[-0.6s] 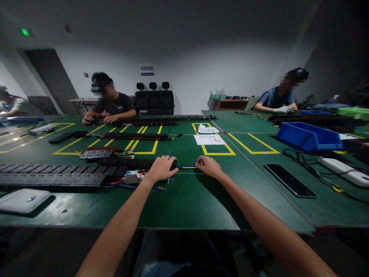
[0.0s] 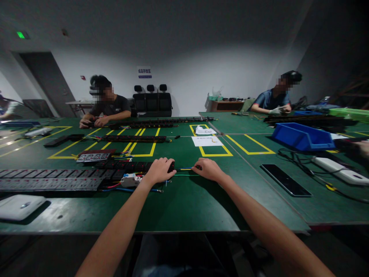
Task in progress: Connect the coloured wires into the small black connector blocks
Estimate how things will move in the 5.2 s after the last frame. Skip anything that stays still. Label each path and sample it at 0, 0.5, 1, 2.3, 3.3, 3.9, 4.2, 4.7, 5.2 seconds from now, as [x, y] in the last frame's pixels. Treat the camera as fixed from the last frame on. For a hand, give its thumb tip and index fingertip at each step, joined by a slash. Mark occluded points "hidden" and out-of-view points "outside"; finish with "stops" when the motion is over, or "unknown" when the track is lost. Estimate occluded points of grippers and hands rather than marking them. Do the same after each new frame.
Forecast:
right hand: [192, 168]/[196, 171] [193, 168]/[196, 170] [193, 168]/[195, 170] [194, 170]/[196, 170] [194, 170]/[196, 169] [194, 170]/[196, 170] [194, 170]/[196, 169] [197, 165]/[198, 166] [200, 168]/[201, 170]

